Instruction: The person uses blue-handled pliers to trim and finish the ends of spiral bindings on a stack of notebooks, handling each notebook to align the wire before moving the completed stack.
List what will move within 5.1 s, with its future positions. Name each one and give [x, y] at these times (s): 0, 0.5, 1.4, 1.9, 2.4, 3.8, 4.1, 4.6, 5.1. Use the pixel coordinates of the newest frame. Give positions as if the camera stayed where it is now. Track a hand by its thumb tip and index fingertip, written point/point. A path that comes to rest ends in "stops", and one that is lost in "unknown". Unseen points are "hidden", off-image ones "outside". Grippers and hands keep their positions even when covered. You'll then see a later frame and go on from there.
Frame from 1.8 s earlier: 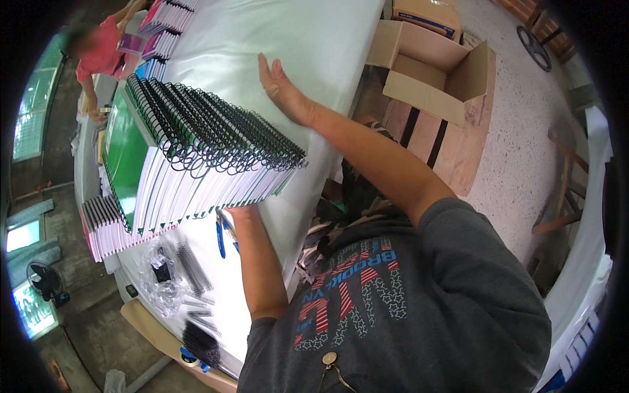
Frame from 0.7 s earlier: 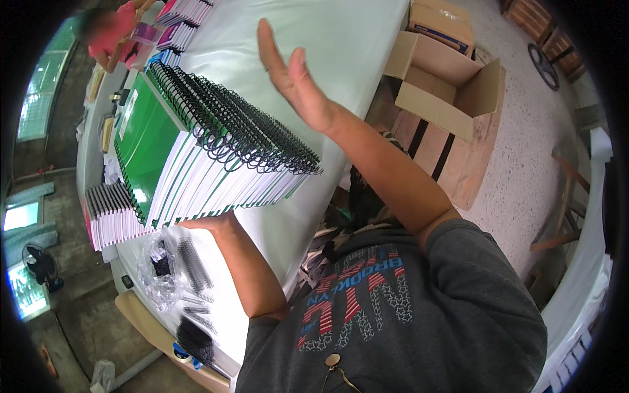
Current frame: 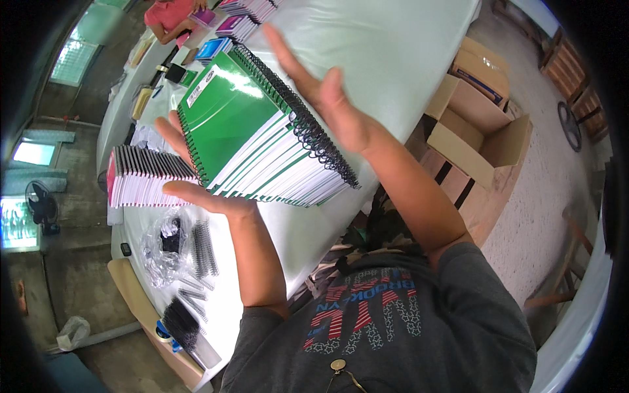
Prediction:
stack of green spiral notebooks: [258, 133] [257, 134] [249, 140] [248, 142] [264, 127] [298, 103] stops
left hand: [158, 194]/[166, 123] [147, 198]/[155, 118] [257, 173]/[282, 149] [327, 208]/[296, 188] [295, 198]/[283, 189] [245, 180]/[263, 157] stops
right hand: [325, 88]/[273, 35] [338, 63]/[267, 6] [330, 113]/[312, 103] [299, 98]/[287, 128] [336, 106]/[323, 125] [332, 186]/[325, 137] [335, 186]/[325, 140] [335, 181]/[321, 138] [330, 180]/[323, 128]

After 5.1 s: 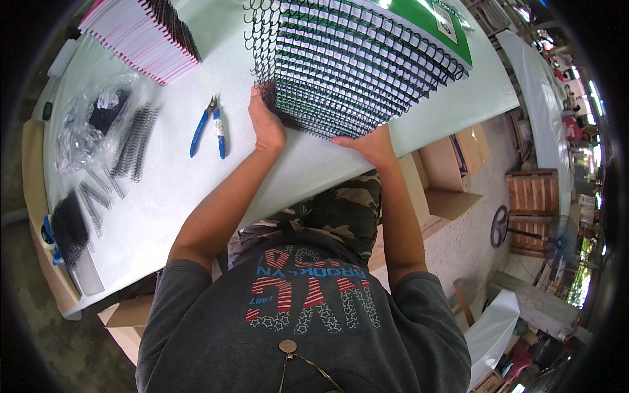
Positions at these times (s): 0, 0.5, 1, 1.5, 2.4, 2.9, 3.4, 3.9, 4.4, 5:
blue-handled pliers: [210, 126] [210, 126] [210, 126] [210, 126] [217, 123] [249, 153] [298, 148] [299, 152] [289, 147] [292, 145]
left hand: [250, 88]/[278, 77] [249, 89]/[279, 79] [251, 88]/[281, 79] [201, 63]/[225, 26] [230, 153]/[208, 128] [238, 148]/[259, 139] [279, 132]/[318, 135] [280, 131]/[318, 145] [282, 136]/[308, 141] [274, 127]/[310, 140]
right hand: [330, 142]/[356, 95] [330, 145]/[352, 102] [324, 151]/[350, 100] [432, 134]/[459, 75] unknown

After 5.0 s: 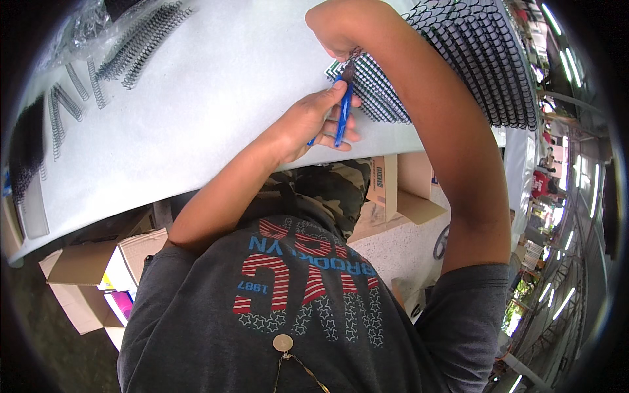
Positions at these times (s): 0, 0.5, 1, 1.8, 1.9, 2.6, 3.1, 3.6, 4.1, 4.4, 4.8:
blue-handled pliers: [340, 103] [344, 108] [340, 104] [353, 107] [353, 108] [362, 104] [355, 98] [360, 96] [365, 97] stops
bunch of black spiral wire offcuts: hidden hidden hidden hidden hidden hidden hidden hidden [390, 26] [403, 24] [404, 22]
left hand: [338, 79]/[358, 106] [341, 79]/[363, 109] [339, 77]/[358, 109] [350, 76]/[371, 110] [350, 76]/[371, 110] [359, 70]/[381, 107] [352, 63]/[377, 100] [355, 61]/[380, 98] [358, 61]/[386, 101] [364, 61]/[385, 104] [363, 61]/[390, 102]
right hand: [337, 39]/[332, 37] [344, 40]/[336, 35] [354, 42]/[342, 34] [357, 40]/[355, 34] [358, 40]/[356, 33] [366, 36]/[363, 32] [364, 32]/[359, 29] [363, 30]/[360, 26] [387, 35]/[386, 28] [393, 39]/[388, 28] [392, 34]/[389, 23]

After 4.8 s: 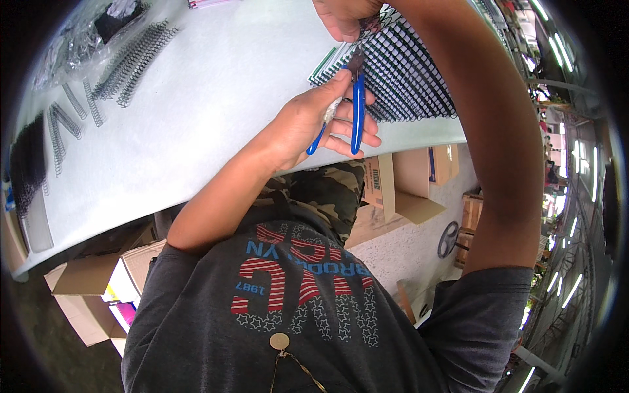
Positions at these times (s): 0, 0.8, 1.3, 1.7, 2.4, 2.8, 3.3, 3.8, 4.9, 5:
blue-handled pliers: [346, 101] [356, 94] [364, 96] [371, 97] [389, 85] [387, 79] [409, 76] [429, 91] [435, 83] [441, 79]
bunch of black spiral wire offcuts: [375, 22] [375, 20] [380, 14] [394, 10] [388, 5] [375, 3] [358, 1] [358, 6] [369, 1] outside
left hand: [337, 65]/[370, 102] [347, 57]/[376, 93] [353, 55]/[384, 97] [358, 58]/[386, 101] [361, 41]/[394, 87] [347, 38]/[386, 82] [352, 31]/[393, 73] [351, 40]/[398, 85] [370, 24]/[408, 72] [363, 18]/[408, 66]
right hand: [364, 35]/[361, 25] [372, 31]/[369, 23] [386, 30]/[382, 22] [391, 27]/[387, 19] [388, 21]/[389, 16] [368, 13]/[379, 10] [363, 4]/outside outside outside outside

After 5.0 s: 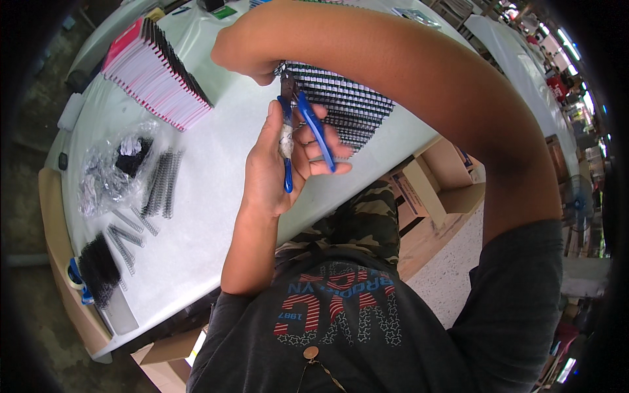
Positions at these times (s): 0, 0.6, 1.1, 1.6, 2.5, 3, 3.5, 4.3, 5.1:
blue-handled pliers: [299, 126] [293, 126] [293, 118] [313, 114] [205, 196] [205, 196] [205, 196] [302, 109] [287, 117]
bunch of black spiral wire offcuts: [277, 69] [270, 68] [265, 67] [256, 61] [244, 174] [236, 186] hidden hidden hidden
left hand: [263, 104]/[319, 109] [252, 101]/[310, 112] [252, 94]/[310, 106] [266, 86]/[340, 92] [202, 193]/[227, 170] [220, 184]/[227, 169] [226, 176]/[202, 161] [267, 99]/[348, 93] [251, 102]/[326, 100]
right hand: [267, 74]/[252, 63] [271, 74]/[260, 66] [252, 69]/[248, 60] [231, 72]/[243, 62] [227, 184]/[234, 173] [263, 210]/[258, 168] [269, 201]/[260, 181] [343, 47]/[339, 35] [333, 60]/[333, 40]

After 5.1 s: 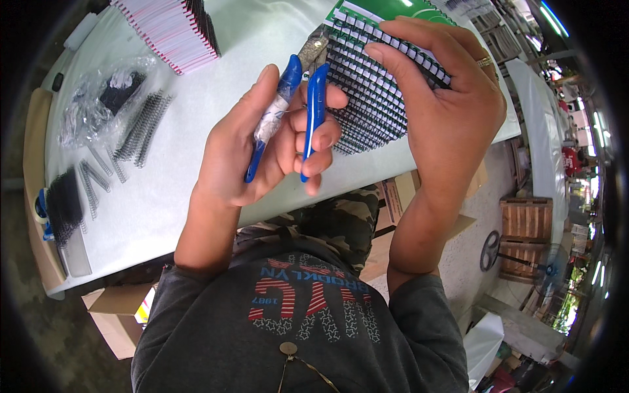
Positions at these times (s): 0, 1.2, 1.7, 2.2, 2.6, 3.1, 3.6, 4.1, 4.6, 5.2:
blue-handled pliers: [296, 101] [299, 93] [298, 95] [288, 125] [287, 123] [294, 129] [292, 131] [298, 126] [279, 137] [283, 141]
left hand: [257, 67]/[351, 95] [308, 96]/[303, 95] [300, 101]/[300, 100] [259, 95]/[333, 115] [257, 90]/[330, 112] [269, 101]/[325, 119] [276, 106]/[314, 116] [281, 116]/[314, 127] [254, 109]/[318, 130] [256, 121]/[314, 130]
right hand: [379, 50]/[391, 27] [376, 65]/[394, 32] [373, 74]/[389, 29] [372, 79]/[387, 29] [372, 80]/[388, 27] [368, 87]/[383, 25] [363, 89]/[381, 18] [369, 96]/[380, 26] [369, 89]/[379, 23] [392, 96]/[398, 37]

